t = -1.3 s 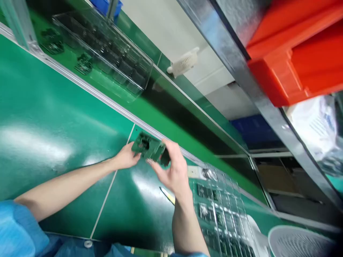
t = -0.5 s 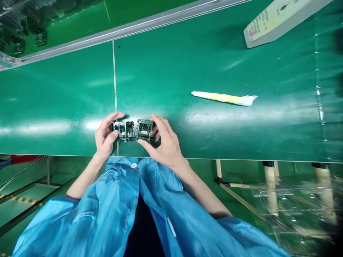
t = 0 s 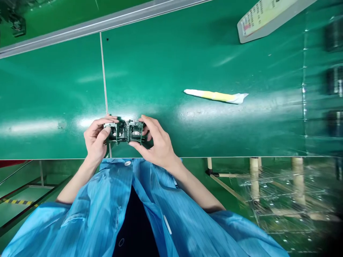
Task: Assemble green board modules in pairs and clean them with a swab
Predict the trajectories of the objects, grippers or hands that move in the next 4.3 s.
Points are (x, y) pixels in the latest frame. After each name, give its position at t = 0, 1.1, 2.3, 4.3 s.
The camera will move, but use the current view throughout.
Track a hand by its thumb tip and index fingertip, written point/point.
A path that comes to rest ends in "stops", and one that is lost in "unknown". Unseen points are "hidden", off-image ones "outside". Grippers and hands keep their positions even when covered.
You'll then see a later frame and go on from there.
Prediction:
green board module: (116, 131) (113, 133) (104, 143) (69, 130)
green board module: (136, 131) (132, 157) (111, 155) (153, 128)
white and yellow swab: (216, 96) (216, 96) (216, 96) (93, 172)
left hand: (111, 126)/(113, 121) (128, 149)/(130, 144) (109, 160)/(107, 127) (94, 122)/(55, 125)
right hand: (130, 141)/(138, 113) (129, 166)/(139, 139) (112, 163)/(106, 138) (108, 172)/(99, 166)

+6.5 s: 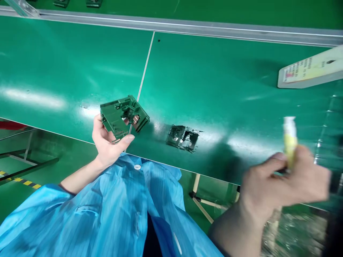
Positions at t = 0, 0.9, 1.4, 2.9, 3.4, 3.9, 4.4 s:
green board module: (124, 118) (142, 134) hidden (136, 133) (129, 156) (131, 170) (130, 171)
green board module: (183, 138) (183, 138) (183, 138) (185, 143) (186, 150) stops
white and yellow swab: hidden (257, 148) (257, 148) (257, 148) (270, 142) (186, 164) (174, 166)
left hand: (132, 137)/(113, 114) (149, 150)/(130, 126) unknown

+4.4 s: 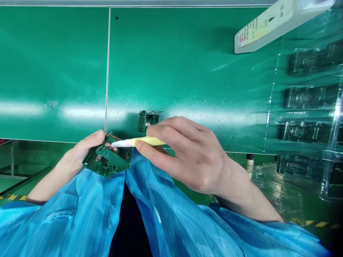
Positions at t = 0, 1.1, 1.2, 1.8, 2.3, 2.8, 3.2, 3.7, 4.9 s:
green board module: (107, 158) (107, 132) (109, 125) (108, 126) (101, 126) (104, 127) (105, 127) (109, 127) (123, 125)
green board module: (149, 120) (149, 120) (149, 120) (149, 120) (149, 120) (149, 120) (149, 120) (149, 120) (144, 126)
white and yellow swab: (139, 142) (247, 85) (254, 97) outside outside outside outside outside (238, 114)
left hand: (102, 126)/(115, 143) (114, 138)/(104, 110) (117, 137)/(95, 107) (115, 136)/(105, 114) (109, 134)/(99, 113) (110, 134)/(100, 116) (112, 134)/(102, 117) (115, 132)/(104, 116) (125, 137)/(121, 110)
right hand: (147, 145)/(142, 143) (258, 99)/(252, 92) (251, 105)/(251, 95) outside outside outside outside outside (139, 137)/(142, 111)

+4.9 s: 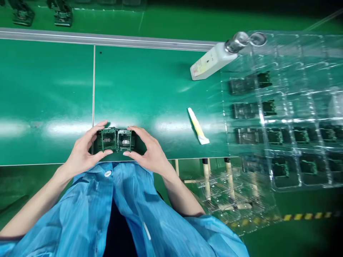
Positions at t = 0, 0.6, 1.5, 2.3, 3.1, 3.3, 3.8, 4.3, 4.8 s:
green board module: (107, 140) (106, 146) (104, 149) (104, 150) (104, 145) (106, 149) (99, 141) (105, 159) (107, 160)
green board module: (126, 140) (126, 142) (126, 150) (126, 151) (123, 144) stops
white and yellow swab: (198, 126) (198, 126) (198, 126) (198, 126) (192, 124) (204, 129) (136, 160) (127, 161) (122, 162)
left hand: (109, 151)/(104, 126) (112, 159)/(107, 127) (108, 160)/(100, 134) (108, 161)/(99, 135) (107, 153)/(101, 133) (109, 157)/(100, 138) (110, 155)/(92, 130) (110, 180)/(102, 143) (112, 177)/(106, 144)
right hand: (122, 150)/(124, 126) (124, 157)/(123, 127) (129, 158)/(124, 132) (127, 160)/(124, 134) (190, 126)/(192, 128) (196, 133)/(203, 134) (148, 166)/(139, 159) (139, 166)/(128, 162) (132, 165)/(124, 163)

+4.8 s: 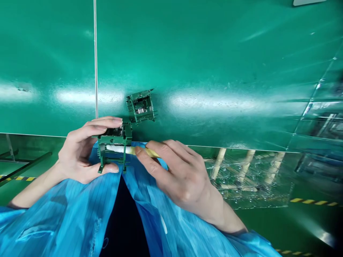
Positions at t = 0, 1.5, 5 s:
green board module: (114, 147) (117, 153) (100, 117)
white and yellow swab: (137, 151) (139, 154) (230, 109)
left hand: (122, 167)/(112, 125) (124, 176)/(116, 137) (104, 147)/(90, 101)
right hand: (149, 154)/(138, 149) (155, 157)/(142, 154) (246, 114)/(225, 122)

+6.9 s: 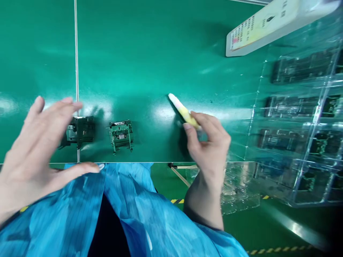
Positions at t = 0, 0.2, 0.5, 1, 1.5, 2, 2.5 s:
green board module: (80, 130) (80, 130) (82, 133) (85, 142) (64, 152) hidden hidden
green board module: (121, 135) (121, 135) (118, 134) (113, 142) (107, 155) hidden hidden
right hand: (188, 124)/(188, 113) (155, 146)/(169, 117) (117, 147)/(119, 113) (108, 153)/(115, 119) (108, 162)/(110, 131) (157, 150)/(164, 170) (152, 146)/(164, 147)

